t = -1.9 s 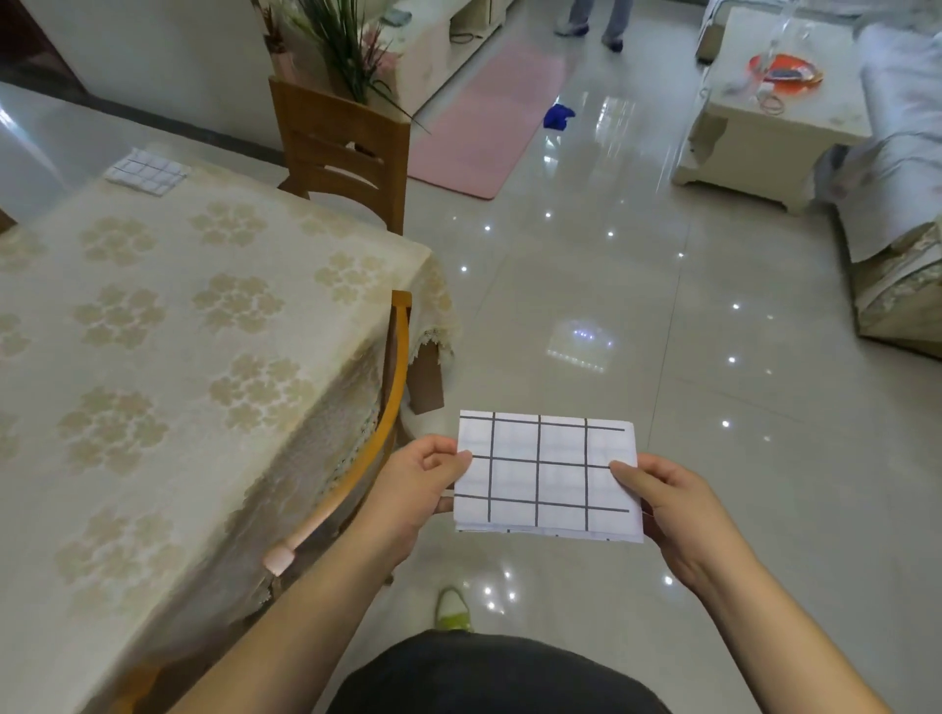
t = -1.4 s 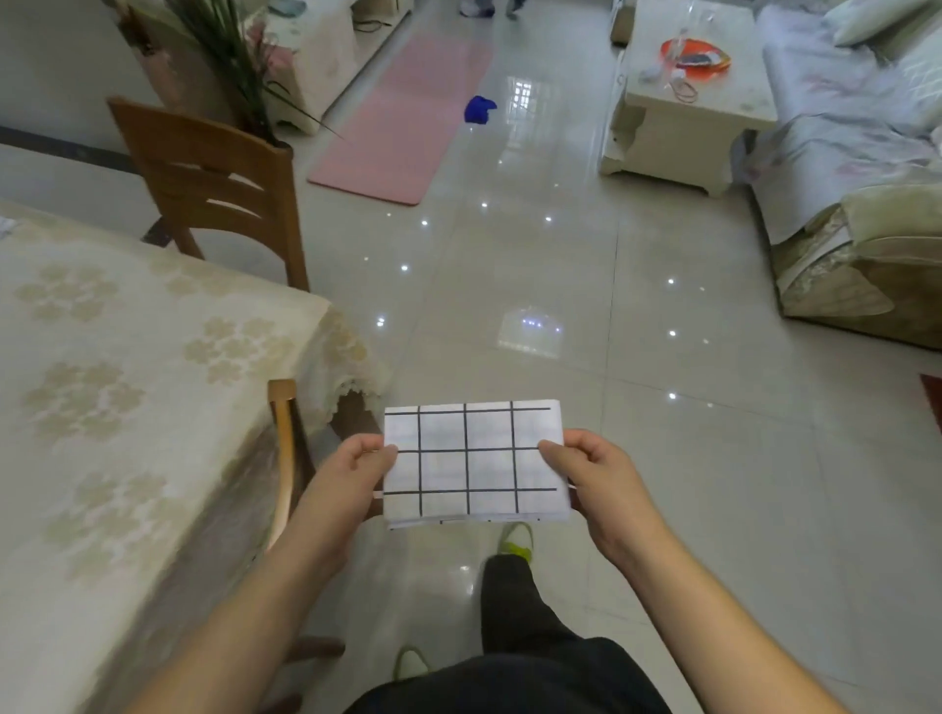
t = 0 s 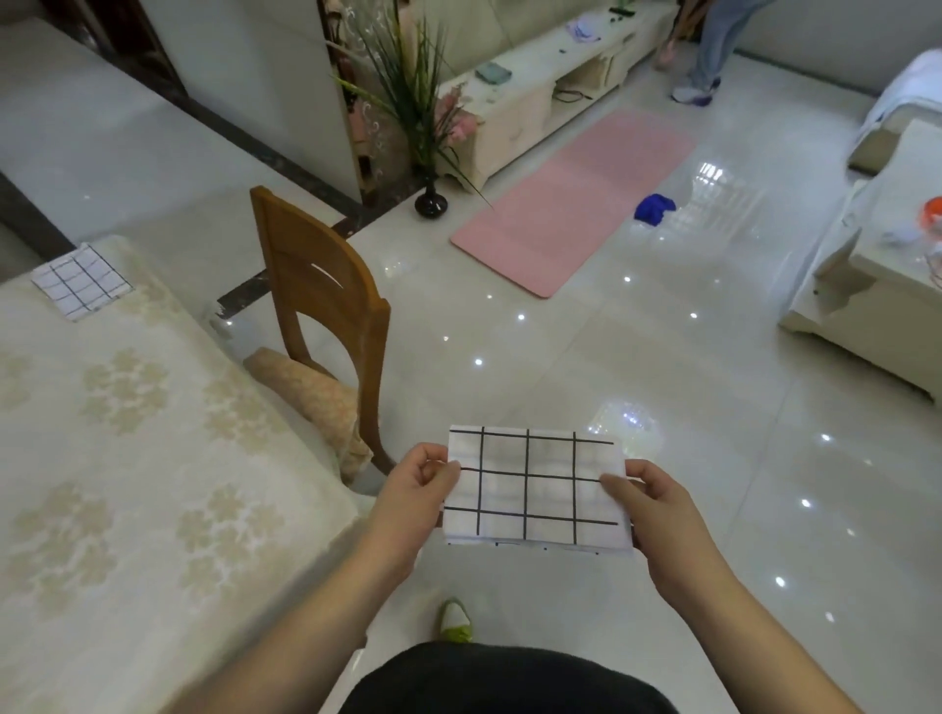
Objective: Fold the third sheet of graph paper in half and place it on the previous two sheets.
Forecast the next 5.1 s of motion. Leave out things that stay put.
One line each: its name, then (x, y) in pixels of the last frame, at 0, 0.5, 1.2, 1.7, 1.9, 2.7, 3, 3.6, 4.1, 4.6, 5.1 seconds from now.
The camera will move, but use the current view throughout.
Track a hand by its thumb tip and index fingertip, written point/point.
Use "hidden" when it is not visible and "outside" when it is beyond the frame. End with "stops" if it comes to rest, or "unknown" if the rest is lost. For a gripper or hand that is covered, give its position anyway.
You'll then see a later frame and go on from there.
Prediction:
white black-grid sheet: (536, 487) (518, 357) (489, 234) (419, 165) (397, 142) (313, 85) (253, 92) (157, 114) (94, 128) (73, 181) (74, 250)
left hand: (458, 460)/(460, 455) (449, 345)/(456, 346) (438, 236)/(435, 241) (368, 174)/(372, 175) (349, 150)/(353, 150) (278, 95)/(283, 92) (220, 107)/(226, 108) (140, 141)/(145, 143) (93, 153)/(103, 163) (88, 210)/(94, 215) (88, 280)/(96, 283)
right hand: (604, 478)/(598, 476) (569, 338)/(564, 338) (524, 207)/(521, 212) (447, 139)/(447, 145) (423, 119)/(422, 124) (328, 70)/(327, 74) (263, 72)/(262, 77) (151, 93)/(152, 100) (75, 117)/(76, 125) (45, 170)/(47, 178) (48, 234)/(50, 241)

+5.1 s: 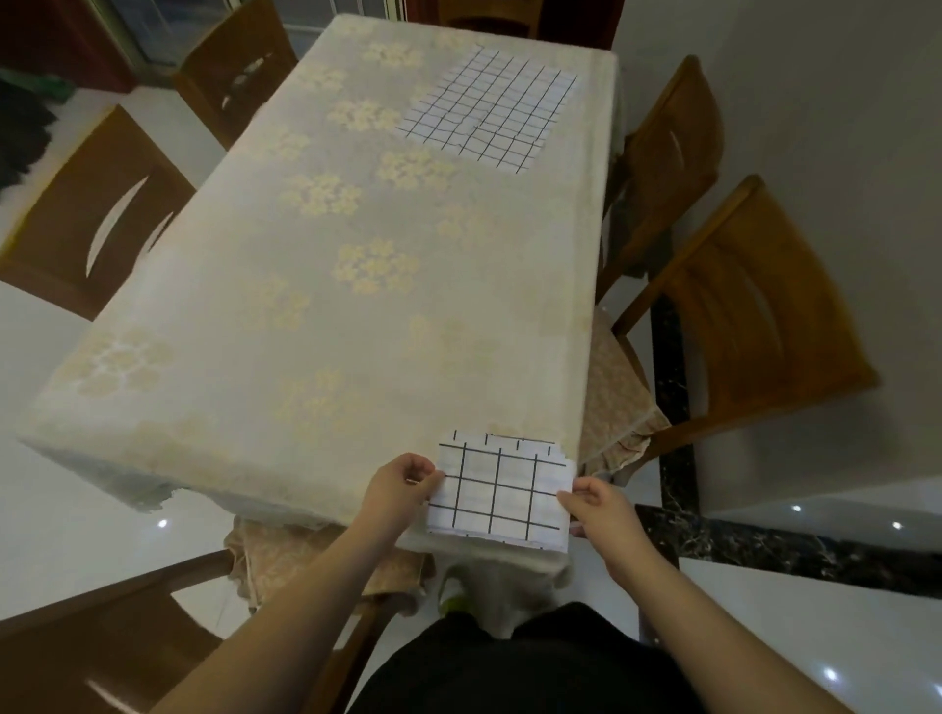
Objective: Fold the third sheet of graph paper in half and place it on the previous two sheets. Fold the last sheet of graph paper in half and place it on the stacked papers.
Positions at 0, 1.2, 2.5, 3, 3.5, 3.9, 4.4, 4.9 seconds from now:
white black-grid sheet: (500, 495) (504, 474) (491, 473) (491, 473) (491, 473) (491, 473) (491, 473) hidden
left hand: (441, 472)/(434, 476) (463, 450)/(463, 427) (463, 487)/(455, 423) (455, 511)/(452, 471) (447, 692)/(430, 649) outside outside outside
right hand: (561, 494)/(560, 491) (530, 436)/(535, 431) (519, 468)/(529, 422) (521, 525)/(524, 482) (511, 655)/(512, 593) outside outside outside

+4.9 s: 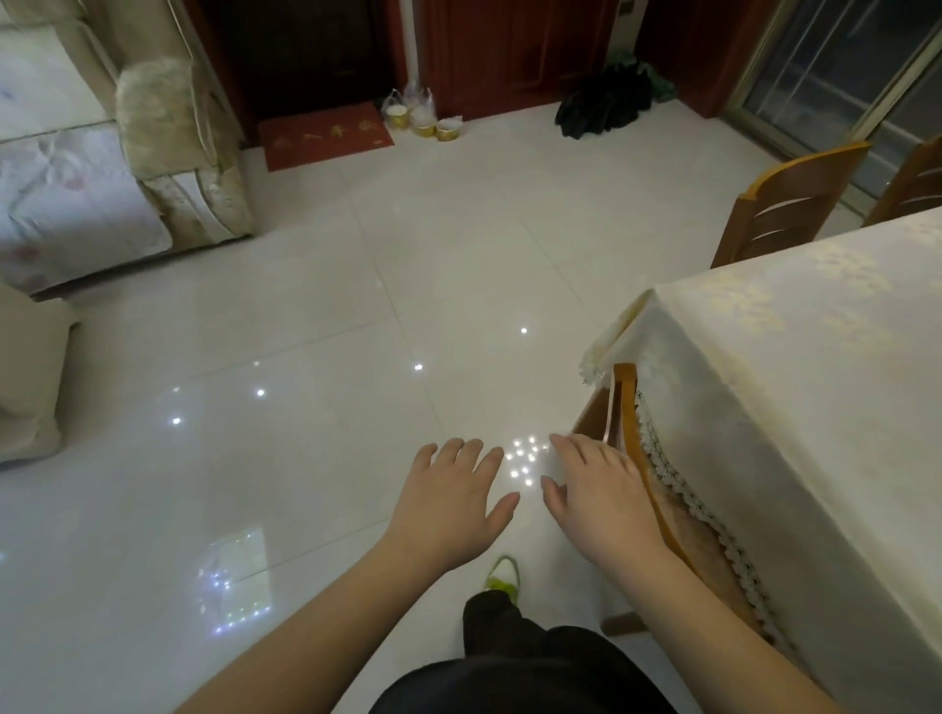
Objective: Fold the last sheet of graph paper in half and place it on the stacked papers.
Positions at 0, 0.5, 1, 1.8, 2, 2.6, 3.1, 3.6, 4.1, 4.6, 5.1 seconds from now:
left hand: (513, 488)/(498, 439) (484, 330)/(474, 320) (436, 231)/(433, 235) (530, 152)/(532, 156) (558, 133)/(559, 138) (599, 83)/(599, 95) (667, 69)/(667, 82) (767, 62)/(764, 75) (839, 51)/(836, 65) (899, 41)/(895, 56) outside
right hand: (542, 474)/(553, 431) (519, 329)/(529, 304) (489, 262)/(499, 245) (558, 160)/(570, 154) (582, 143)/(595, 142) (615, 113)/(632, 109) (681, 89)/(689, 97) (786, 81)/(787, 96) (848, 75)/(853, 88) (910, 53)/(904, 73) outside

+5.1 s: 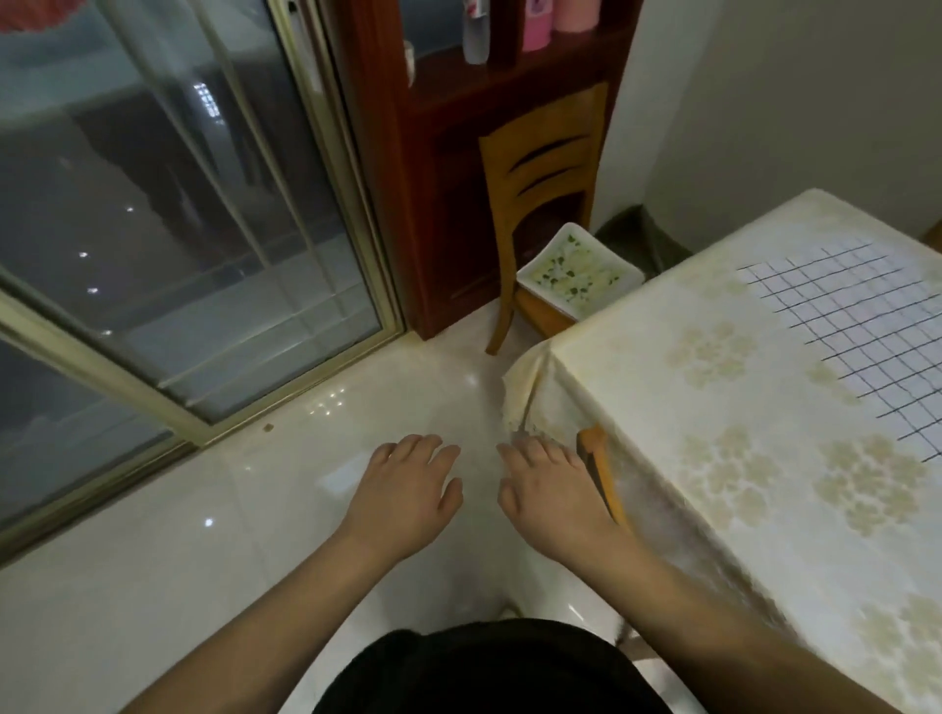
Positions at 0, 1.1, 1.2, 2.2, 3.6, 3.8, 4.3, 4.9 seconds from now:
white black-grid sheet: (868, 336) (868, 336) (868, 336) (868, 336) (753, 376) (733, 383) (730, 392) (721, 402)
left hand: (454, 484)/(446, 468) (597, 261)/(615, 264) (623, 267)/(642, 265) (773, 286)/(769, 298) (674, 320)/(677, 331) (669, 325)/(680, 337) (711, 334)/(732, 351) (763, 365)/(779, 382)
right hand: (507, 481)/(508, 459) (622, 325)/(646, 316) (651, 319)/(678, 309) (796, 349)/(829, 347) (675, 410)/(688, 430) (666, 419)/(682, 439) (701, 405)/(715, 414) (732, 398)/(737, 410)

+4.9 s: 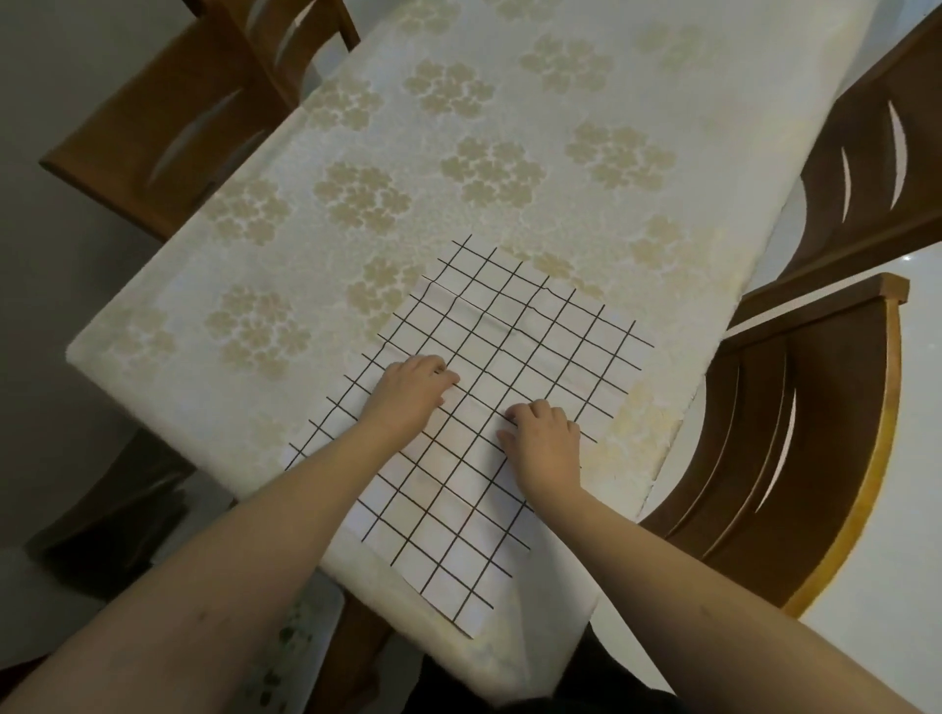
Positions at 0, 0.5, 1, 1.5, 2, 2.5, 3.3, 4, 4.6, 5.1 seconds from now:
white black-grid sheet: (468, 420) (476, 424) (472, 420) (469, 413) (483, 402) (480, 379) (462, 420) (456, 422) (470, 421) (471, 422)
left hand: (434, 395)/(452, 374) (444, 379)/(447, 375) (439, 376)/(441, 374) (432, 378)/(434, 378) (429, 375)/(433, 370) (405, 290)/(410, 289) (344, 428)/(374, 421) (378, 441)/(382, 450) (404, 477)/(409, 479) (422, 473)/(422, 474)
right hand: (507, 427)/(511, 414) (506, 419)/(514, 421) (502, 425)/(513, 415) (511, 418)/(509, 422) (533, 435)/(536, 413) (589, 376)/(591, 376) (511, 543)/(510, 508) (516, 415)/(513, 393) (495, 336)/(512, 344) (494, 339)/(505, 352)

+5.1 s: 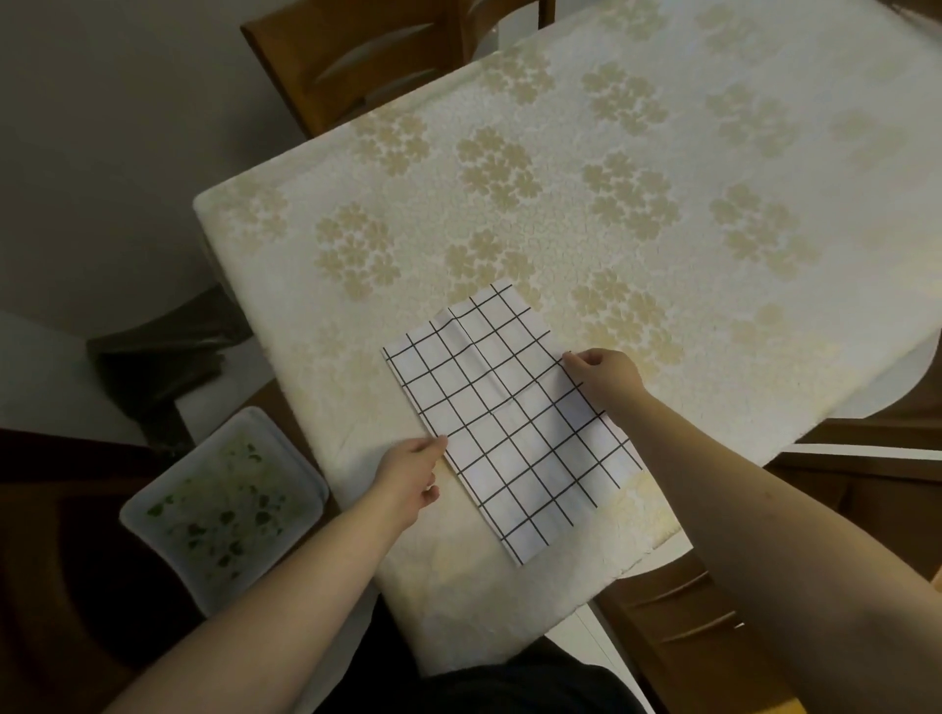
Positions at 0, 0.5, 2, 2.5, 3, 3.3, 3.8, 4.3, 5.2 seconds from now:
white black-grid sheet: (509, 417) (506, 399) (498, 433) (500, 432) (503, 433) (505, 440) (507, 449) (515, 437) (492, 457)
left hand: (446, 440)/(445, 441) (427, 403)/(420, 415) (410, 425)/(410, 416) (416, 407)/(414, 408) (410, 405)/(419, 425) (450, 464)/(451, 465) (452, 439)/(454, 442) (458, 432)/(455, 444) (430, 464)/(427, 448)
right hand: (564, 352)/(568, 369) (583, 364)/(581, 381) (560, 512)/(563, 516) (564, 440)/(569, 432) (538, 371)/(547, 379) (533, 388)/(555, 405) (557, 424)/(584, 447) (584, 409)/(575, 429) (556, 501)/(557, 502)

